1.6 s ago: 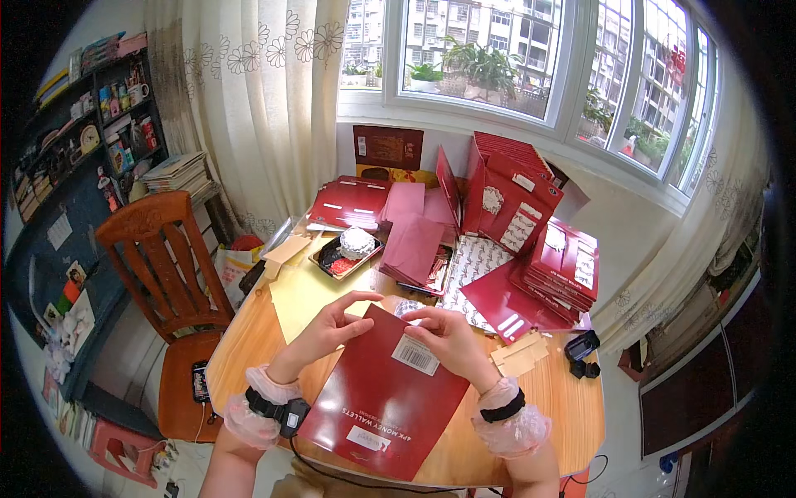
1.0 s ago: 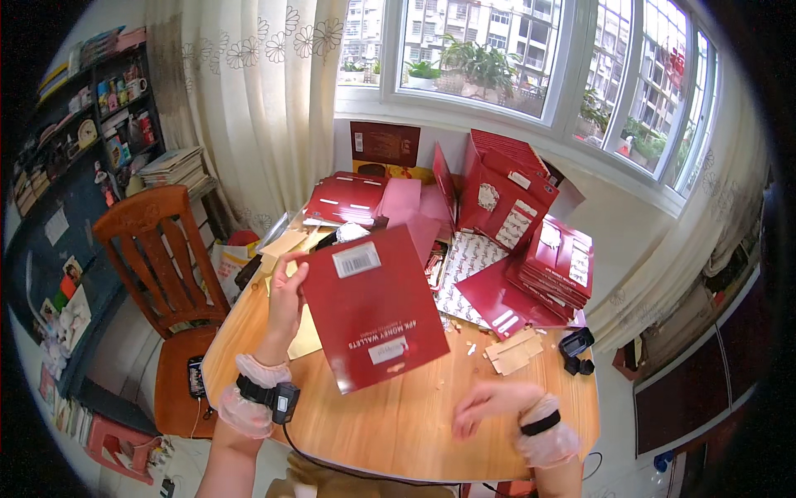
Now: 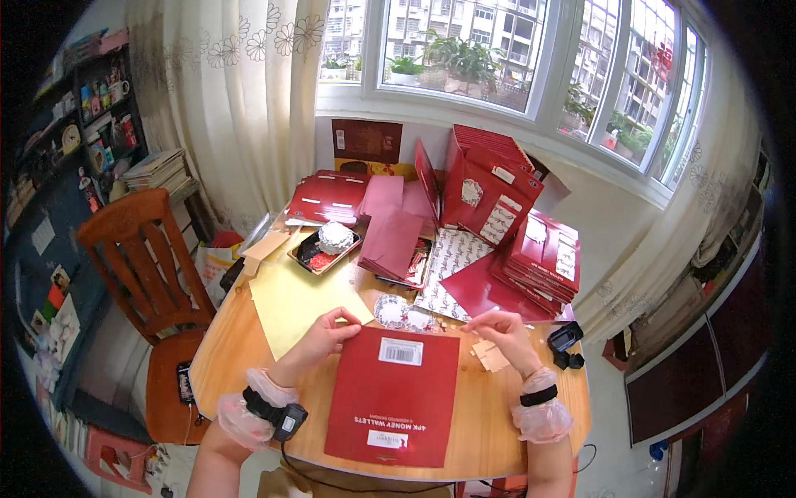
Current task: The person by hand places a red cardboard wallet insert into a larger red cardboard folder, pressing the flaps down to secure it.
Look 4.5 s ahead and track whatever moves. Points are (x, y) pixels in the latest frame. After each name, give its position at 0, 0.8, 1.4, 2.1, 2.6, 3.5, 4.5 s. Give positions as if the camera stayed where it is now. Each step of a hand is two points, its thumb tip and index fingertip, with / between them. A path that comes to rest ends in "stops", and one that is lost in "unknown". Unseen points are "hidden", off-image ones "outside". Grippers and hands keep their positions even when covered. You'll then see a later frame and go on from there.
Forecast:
left hand: (357, 323)/(358, 321) (368, 335)/(367, 329) (362, 340)/(365, 329) (271, 293)/(245, 270) (306, 328)/(268, 290) (301, 316)/(303, 281) (309, 302)/(272, 262)
right hand: (477, 325)/(469, 323) (415, 336)/(416, 332) (429, 331)/(430, 330) (426, 340)/(427, 337) (424, 340)/(426, 336) (432, 305)/(431, 300) (321, 341)/(320, 309)

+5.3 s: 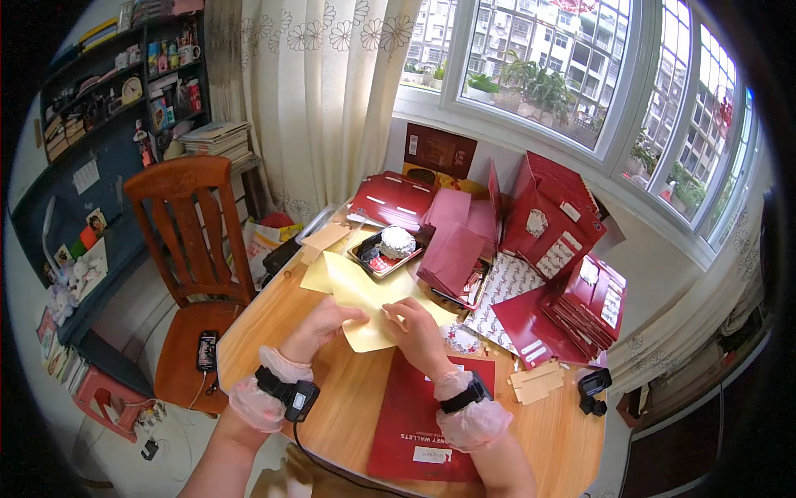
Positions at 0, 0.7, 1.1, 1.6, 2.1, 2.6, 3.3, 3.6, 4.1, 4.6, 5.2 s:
yellow sticker backing sheet: (377, 301) (377, 301) (375, 303) (376, 302) (378, 307) (377, 307) (346, 314) stops
small clear sticker: hidden hidden hidden hidden hidden (385, 321) (460, 326) (496, 353) (468, 362) (443, 377) (439, 383)
left hand: (366, 313)/(368, 296) (372, 325)/(376, 305) (371, 324)/(375, 302) (373, 314)/(373, 296) (372, 320)/(375, 297) (368, 321)/(372, 298) (387, 318)/(388, 307) (413, 338)/(430, 323) (433, 361)/(434, 361) (437, 366)/(432, 377) (434, 371)/(433, 379)
right hand: (388, 319)/(386, 309) (387, 313)/(385, 310) (385, 313)/(386, 313) (387, 315)/(383, 313) (384, 320)/(386, 319) (388, 315)/(390, 312) (462, 324)/(469, 320) (499, 354)/(505, 352) (478, 375)/(480, 368) (456, 392)/(454, 382) (456, 395)/(450, 388)

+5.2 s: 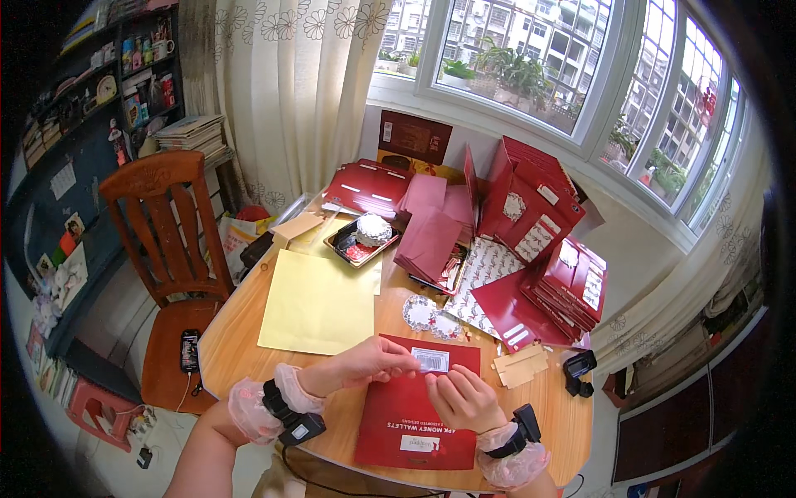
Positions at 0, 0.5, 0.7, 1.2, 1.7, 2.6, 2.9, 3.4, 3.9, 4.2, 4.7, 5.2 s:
red cardboard money wallet folder: (422, 402) (422, 402) (422, 402) (422, 402) (422, 402) (422, 402) (422, 402) (422, 402) (422, 402) (419, 403) (417, 418) (418, 418)
small clear sticker: (423, 371) (430, 370) (431, 372) (437, 364) (438, 363) (434, 370) (434, 369) hidden hidden hidden hidden hidden
left hand: (417, 358)/(416, 367) (420, 374)/(425, 369) (421, 375)/(424, 369) (427, 368)/(430, 363) (428, 363)/(433, 359) (428, 367)/(421, 369) (426, 369)/(421, 369) (417, 349)/(410, 364) (385, 343)/(377, 318) (393, 360)/(390, 327) (418, 357)/(419, 350) (423, 356)/(427, 350)
right hand: (441, 382)/(434, 375) (438, 370)/(438, 364) (437, 371)/(438, 369) (452, 357)/(449, 353) (439, 366)/(438, 360) (439, 366)/(437, 363) (438, 366)/(436, 363) (474, 349)/(470, 345) (464, 361)/(500, 324) (460, 359)/(495, 323) (479, 351)/(487, 334) (458, 346)/(463, 340)

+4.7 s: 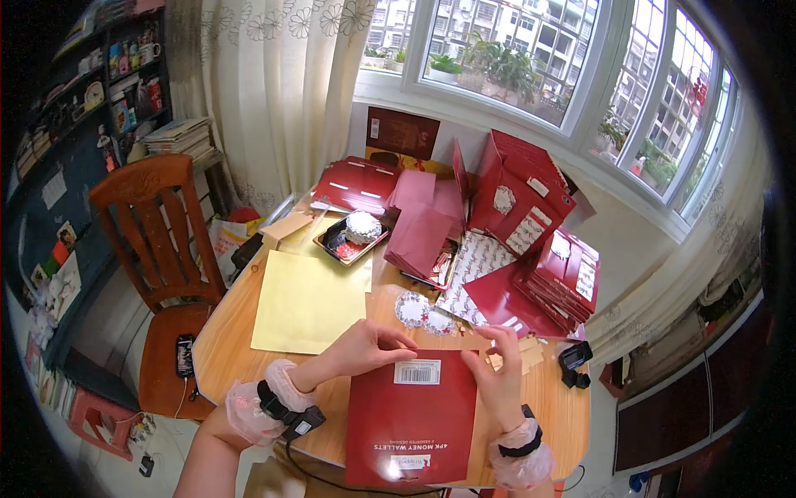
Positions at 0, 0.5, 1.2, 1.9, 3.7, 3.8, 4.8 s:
right hand: (472, 345)/(479, 329) (451, 342)/(455, 336) (434, 349)/(437, 346) (432, 345)/(436, 343) (436, 348)/(436, 334) (438, 344)/(438, 331) (448, 348)/(447, 345)

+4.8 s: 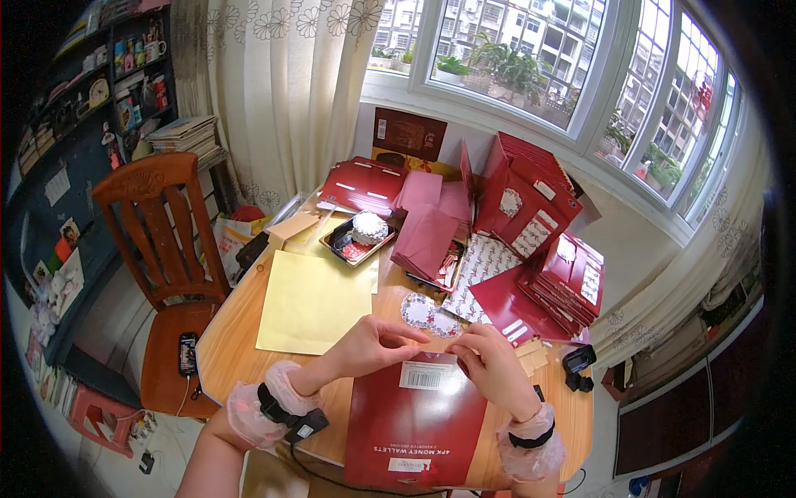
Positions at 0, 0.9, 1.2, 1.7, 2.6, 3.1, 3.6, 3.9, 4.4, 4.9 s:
left hand: (415, 348)/(425, 338) (412, 353)/(420, 350) (412, 355)/(421, 351) (410, 353)/(420, 350) (410, 355)/(419, 351) (416, 356)/(424, 352) (411, 338)/(418, 334) (413, 347)/(411, 345) stops
right hand: (454, 349)/(453, 346) (447, 365)/(444, 354) (446, 367)/(445, 360) (445, 367)/(444, 358) (446, 367)/(443, 364) (444, 365)/(443, 362) (459, 349)/(455, 340) (449, 350)/(447, 340) (455, 341)/(449, 323) (450, 340)/(448, 313)

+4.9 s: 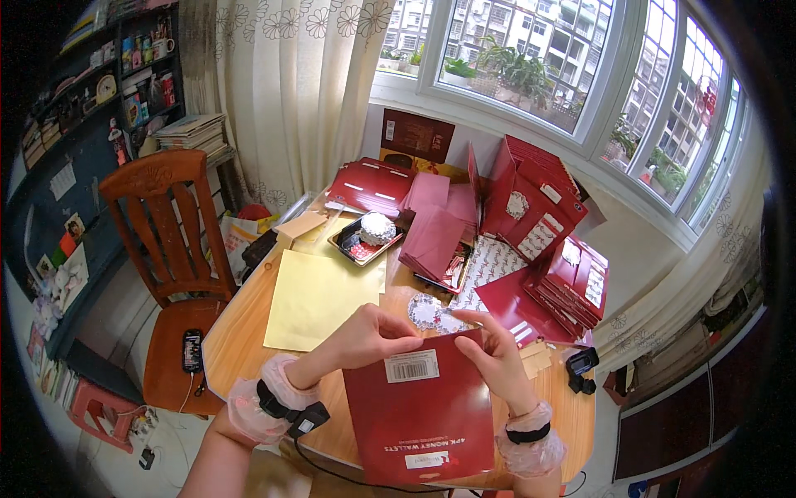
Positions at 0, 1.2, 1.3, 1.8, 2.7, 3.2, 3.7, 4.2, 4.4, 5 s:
red cardboard money wallet folder: (419, 408) (464, 344) (465, 345) (462, 350) stops
left hand: (416, 340)/(416, 340) (401, 319)/(426, 319) (404, 327)/(427, 321) (406, 330)/(428, 330) (402, 324)/(411, 311) (401, 326)/(411, 313) (397, 322)/(404, 319) stops
right hand: (456, 340)/(455, 313) (509, 347)/(509, 337) (510, 347)/(510, 336) (505, 350)/(506, 337) stops

